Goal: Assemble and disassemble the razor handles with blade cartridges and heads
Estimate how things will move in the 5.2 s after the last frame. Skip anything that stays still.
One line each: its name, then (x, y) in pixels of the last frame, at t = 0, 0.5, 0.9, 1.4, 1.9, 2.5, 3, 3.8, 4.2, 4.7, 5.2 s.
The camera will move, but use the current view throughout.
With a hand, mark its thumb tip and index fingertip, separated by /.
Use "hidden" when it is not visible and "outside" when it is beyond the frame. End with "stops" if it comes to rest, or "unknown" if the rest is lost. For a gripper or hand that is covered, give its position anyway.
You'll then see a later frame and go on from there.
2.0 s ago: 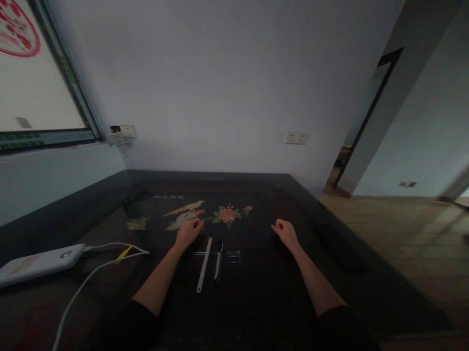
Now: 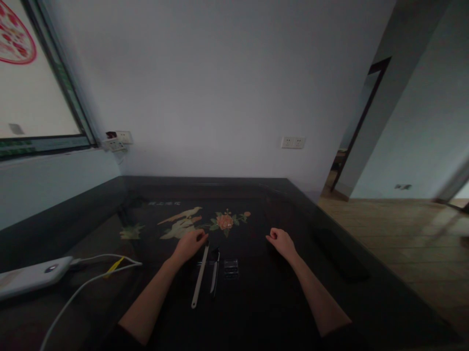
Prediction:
long white cleaning brush: (200, 276) (200, 275) (200, 275) (201, 276) (203, 276) (202, 274) (201, 273) (199, 302) stops
black and silver razor handle: (215, 275) (215, 275) (215, 275) (215, 275) (215, 275) (215, 275) (214, 278) (231, 239) (229, 239) (224, 237) (225, 237)
razor blade cartridge: (217, 251) (217, 251) (217, 251) (217, 251) (217, 251) (217, 251) (225, 242) (239, 226) stops
left hand: (207, 235)/(204, 242) (208, 237)/(206, 242) (206, 246)/(201, 250) (207, 256)/(202, 258) (208, 255)/(202, 255) (209, 254)/(201, 256) (211, 240)/(207, 242) (231, 243)/(232, 232) (231, 247)/(230, 227) (227, 242)/(228, 228) (227, 242)/(229, 229)
right hand: (267, 236)/(268, 234) (260, 240)/(267, 244) (254, 245)/(262, 248) (241, 255)/(244, 255) (224, 278)/(223, 261) (218, 258)/(221, 258) (210, 257)/(218, 257) (234, 233)/(229, 237) (231, 237)/(229, 238) (236, 233)/(236, 227) (236, 233)/(235, 228)

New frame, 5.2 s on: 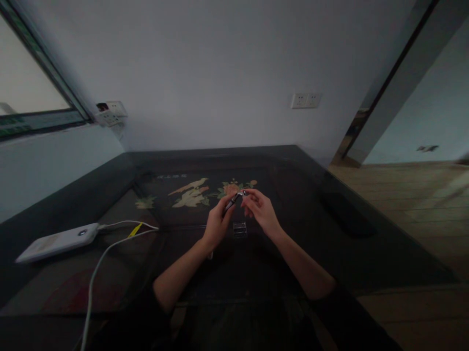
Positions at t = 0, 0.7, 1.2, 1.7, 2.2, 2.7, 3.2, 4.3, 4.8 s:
black and silver razor handle: (232, 202) (233, 202) (233, 201) (232, 203) (231, 202) (222, 198) (226, 216) (229, 234) (229, 233)
left hand: (234, 206)/(236, 194) (232, 206)/(238, 194) (233, 206)/(238, 193) (231, 208)/(237, 194) (229, 207)/(234, 193) (227, 199)/(229, 197) (230, 211)/(226, 214) (230, 224)/(229, 225) (231, 221)/(228, 224)

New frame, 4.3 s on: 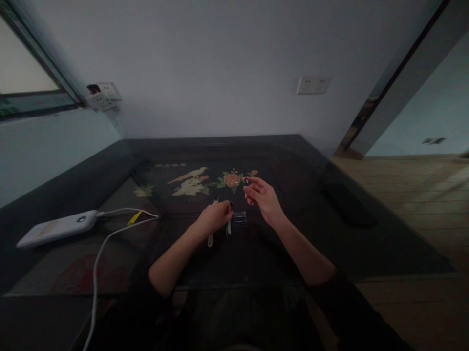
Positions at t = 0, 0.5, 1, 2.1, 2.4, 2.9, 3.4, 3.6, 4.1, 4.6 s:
long white cleaning brush: (211, 237) (211, 237) (211, 237) (211, 237) (211, 237) (211, 237) (211, 223) (215, 212) (222, 177) (239, 191)
razor blade cartridge: (246, 182) (245, 183) (242, 185) (236, 191) (236, 191) (236, 190) (245, 183) (248, 181) (255, 177) (257, 178)
left hand: (230, 213)/(229, 214) (231, 210)/(229, 213) (234, 196)/(231, 204) (239, 194)/(234, 201) (239, 193)/(234, 202) (234, 190)/(231, 199) (220, 217)/(211, 216) (216, 218)/(213, 217) (222, 189)/(224, 187) (237, 199)/(240, 206)
right hand: (242, 187)/(243, 181) (241, 189)/(243, 182) (237, 193)/(241, 183) (233, 202)/(235, 187) (233, 201)/(236, 187) (234, 198)/(238, 187) (243, 186)/(244, 183) (249, 182)/(246, 181) (260, 175)/(249, 178) (260, 177)/(250, 176)

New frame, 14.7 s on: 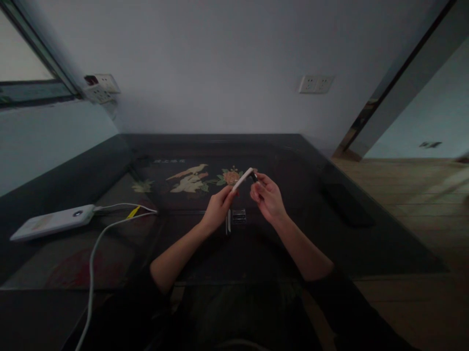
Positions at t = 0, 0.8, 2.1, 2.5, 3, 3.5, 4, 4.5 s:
long white cleaning brush: (237, 184) (243, 188) (237, 184) (242, 189) (244, 191) (243, 189) stops

